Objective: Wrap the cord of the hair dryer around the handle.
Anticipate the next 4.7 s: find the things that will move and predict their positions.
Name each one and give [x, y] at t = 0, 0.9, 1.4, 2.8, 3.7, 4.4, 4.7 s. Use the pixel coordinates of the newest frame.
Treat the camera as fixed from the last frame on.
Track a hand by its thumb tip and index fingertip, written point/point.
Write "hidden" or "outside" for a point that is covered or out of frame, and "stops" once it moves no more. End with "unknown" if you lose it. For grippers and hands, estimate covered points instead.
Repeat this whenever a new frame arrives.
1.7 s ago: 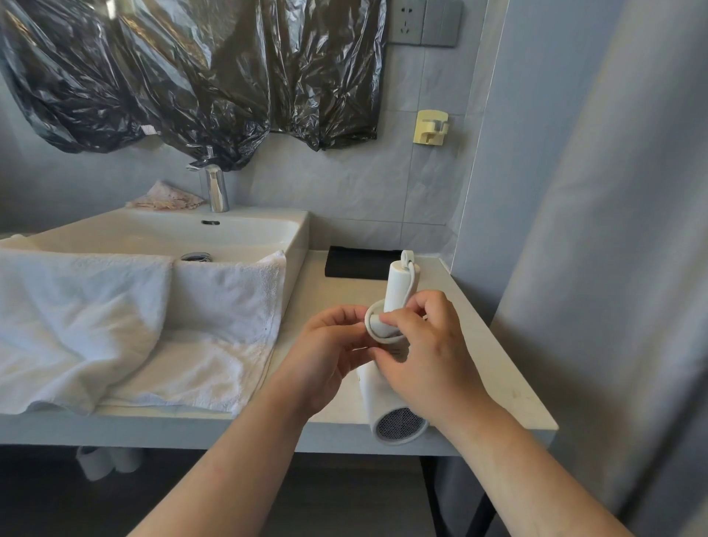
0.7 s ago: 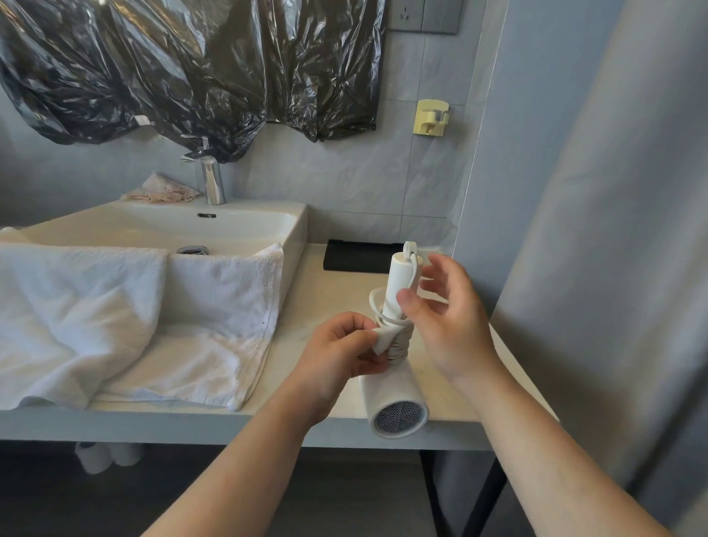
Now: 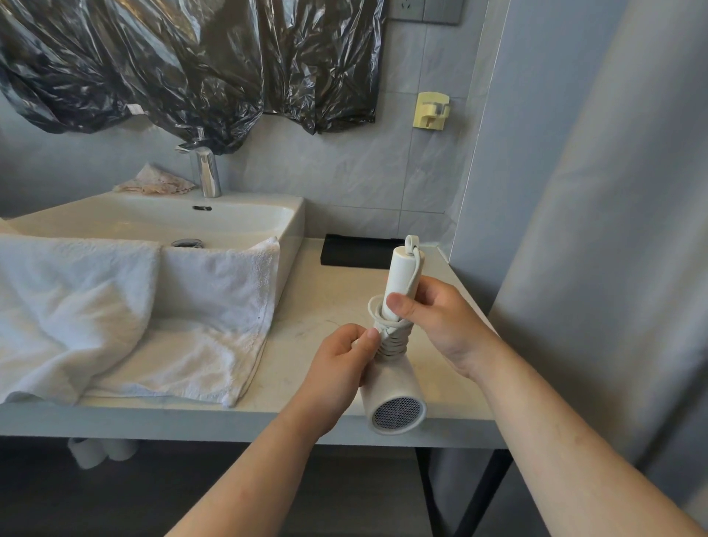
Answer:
white hair dryer with cord: [394, 343] [386, 345] [387, 347] [398, 348] [403, 350] [410, 351] [411, 352]
left hand: [379, 330]/[371, 356] [362, 340]/[357, 366] [360, 342]/[355, 366] [365, 348]/[360, 371] [369, 348]/[366, 374] [374, 350]/[371, 375] [377, 352]/[371, 379]
right hand: [384, 298]/[384, 296] [371, 306]/[369, 303] [365, 324]/[375, 303] [384, 314]/[389, 306] [389, 319]/[393, 304] [413, 331]/[408, 308] [417, 328]/[411, 305]

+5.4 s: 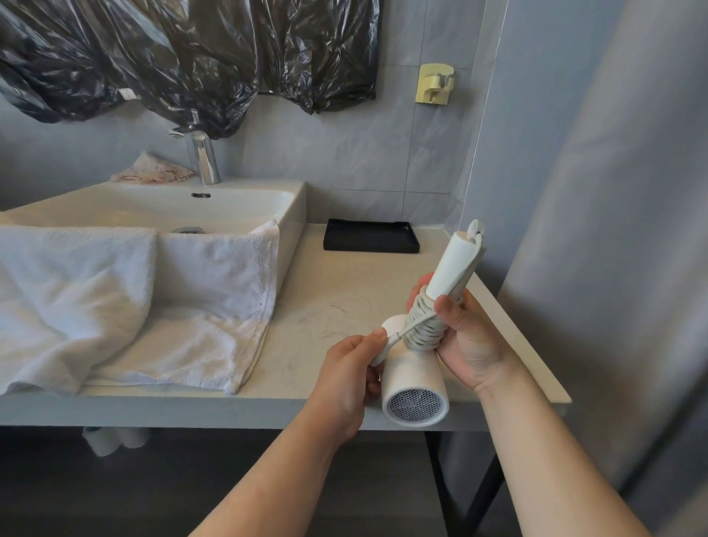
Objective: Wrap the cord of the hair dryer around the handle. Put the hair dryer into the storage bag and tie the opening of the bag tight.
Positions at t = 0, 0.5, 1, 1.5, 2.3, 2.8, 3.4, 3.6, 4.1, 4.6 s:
white hair dryer with cord: [423, 332] [446, 337] [416, 379] [397, 391] [386, 342] [381, 292] [361, 156] [335, 102] [267, 76] [218, 69]
left hand: [386, 330]/[384, 356] [396, 348]/[428, 356] [334, 347]/[392, 348] [322, 367]/[359, 360] [337, 311]/[364, 319] [331, 276]/[352, 290] [315, 141]/[323, 188] [289, 86]/[311, 131] [231, 60]/[256, 109] outside/[151, 46]
right hand: [432, 302]/[422, 294] [492, 302]/[468, 276] [453, 330]/[446, 310] [421, 328]/[424, 326] [436, 304]/[414, 296] [406, 272]/[397, 271] [349, 146]/[349, 169] [340, 72]/[322, 120] [323, 78]/[304, 102] [286, 39]/[260, 83]

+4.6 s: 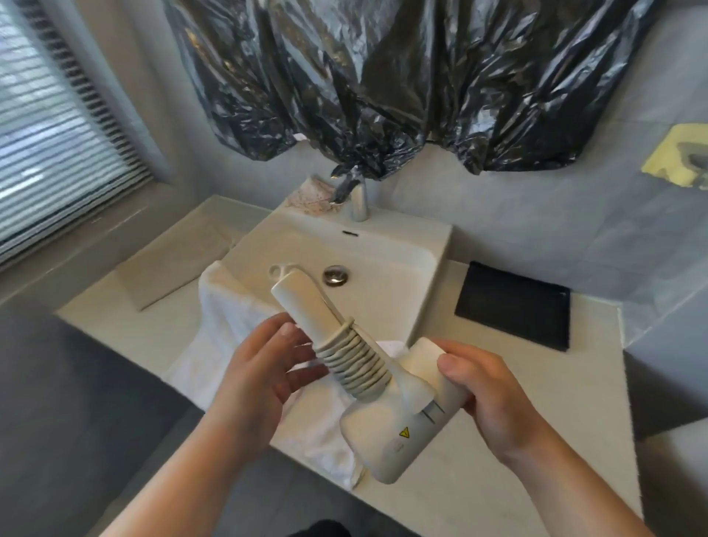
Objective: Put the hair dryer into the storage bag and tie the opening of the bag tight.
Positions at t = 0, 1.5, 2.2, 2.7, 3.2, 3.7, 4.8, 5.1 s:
white hair dryer with cord: [371, 379] [31, 328] [131, 249] [163, 240] [188, 245] [181, 250] [127, 333] [140, 311]
beige drawstring storage bag: [177, 260] [177, 260] [177, 260] [177, 260] [189, 273] [186, 280] [169, 268] [167, 274]
left hand: [309, 327]/[321, 319] outside [95, 234]/[105, 235] [137, 216]/[154, 225] [146, 301]/[165, 298] [147, 283]/[147, 286] [135, 283]/[118, 291] [123, 301]/[119, 305]
right hand: [441, 360]/[409, 354] [66, 304]/[92, 318] [160, 234]/[158, 247] [175, 227]/[187, 245] [194, 234]/[206, 248] [187, 241]/[196, 251] [135, 331]/[138, 343] [147, 302]/[155, 315]

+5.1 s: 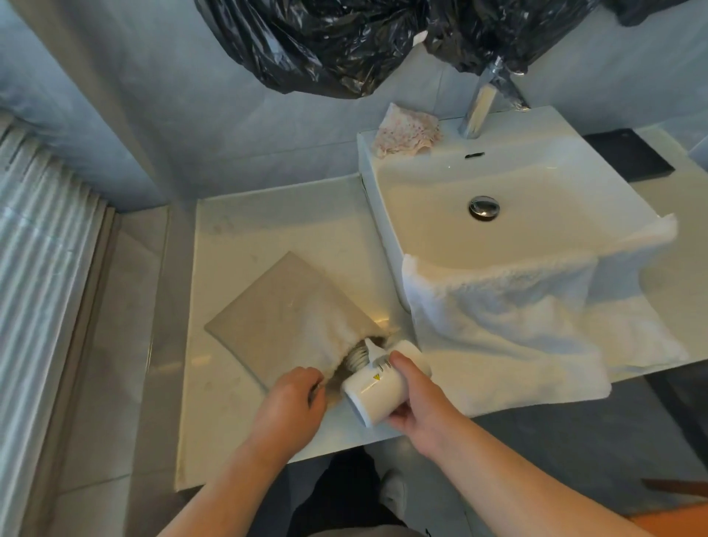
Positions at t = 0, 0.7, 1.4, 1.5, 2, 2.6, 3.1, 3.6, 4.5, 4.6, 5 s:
white hair dryer with cord: [374, 376] [345, 378] [347, 377] [342, 378] hidden hidden hidden hidden hidden hidden hidden
beige drawstring storage bag: [293, 323] [279, 332] [278, 329] [280, 327] [302, 334] [306, 333] [318, 331] [320, 328] [321, 333] [322, 330] [321, 326]
left hand: [321, 385]/[321, 394] [317, 410]/[317, 411] [320, 403]/[314, 367] [311, 405]/[309, 369] [280, 396]/[261, 385] [303, 382]/[296, 385] [293, 365]/[286, 374] [306, 370]/[305, 380] [293, 377]/[295, 395] [297, 397]/[292, 410] [268, 400]/[252, 432]
right hand: [386, 357]/[388, 367] [341, 366]/[335, 400] [364, 393]/[355, 349] [358, 390]/[360, 353] [367, 378]/[377, 384] [351, 380]/[357, 379] [347, 363]/[351, 374] [347, 356]/[352, 365] [371, 373]/[376, 388] [385, 395]/[387, 405] [397, 377]/[407, 396]

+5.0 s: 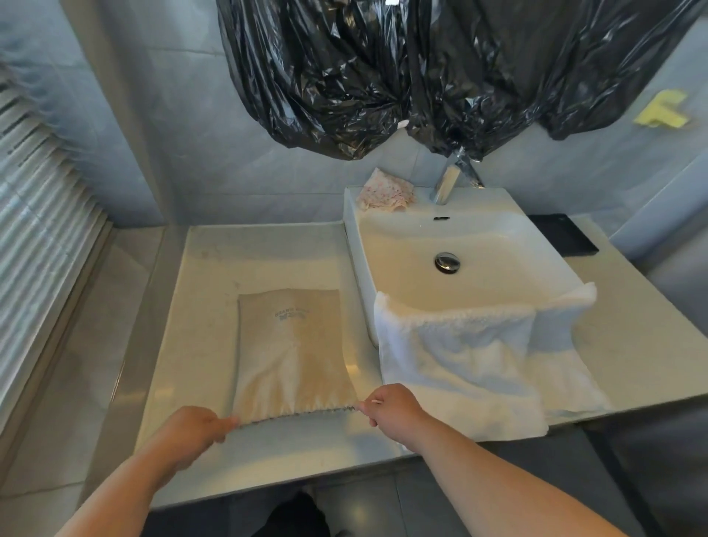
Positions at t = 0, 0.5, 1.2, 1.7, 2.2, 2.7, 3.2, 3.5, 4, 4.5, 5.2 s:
beige drawstring storage bag: [293, 354] [290, 353] [290, 349] [289, 347] [291, 347] [297, 350] [308, 374] [299, 373] [302, 380] [396, 361] [633, 395]
left hand: [237, 416]/[216, 446] [221, 426]/[215, 425] [260, 405]/[252, 428] [241, 408]/[233, 429] [241, 409]/[246, 415] [299, 397]/[287, 376] [260, 369]/[262, 376] [257, 352]/[247, 358] [261, 355]/[260, 362] [333, 315]/[328, 317] [575, 333]/[559, 333]
right hand: [361, 401]/[370, 419] [392, 419]/[392, 418] [345, 396]/[351, 412] [357, 391]/[358, 407] [370, 391]/[369, 403] [364, 407]/[363, 395] [381, 386]/[393, 380] [358, 395]/[361, 411] [348, 382]/[347, 380] [470, 377]/[461, 364] outside/[707, 430]

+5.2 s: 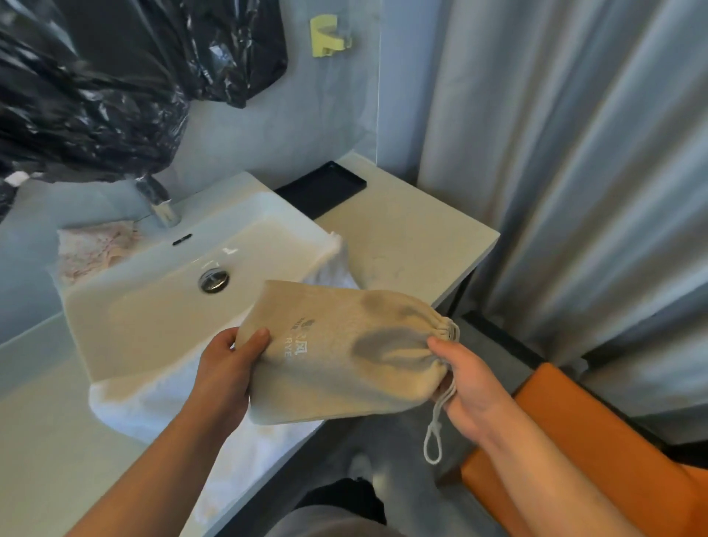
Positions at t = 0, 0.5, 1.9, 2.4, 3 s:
beige drawstring storage bag: [341, 350] [373, 249] [389, 181] [339, 175] [322, 181]
left hand: [264, 326]/[263, 328] [320, 229]/[316, 239] [352, 187]/[350, 195] [304, 184]/[299, 186] [289, 191]/[279, 193]
right hand: [427, 340]/[415, 336] [441, 235]/[428, 244] [419, 159]/[410, 161] [366, 155]/[359, 153] [345, 160]/[340, 155]

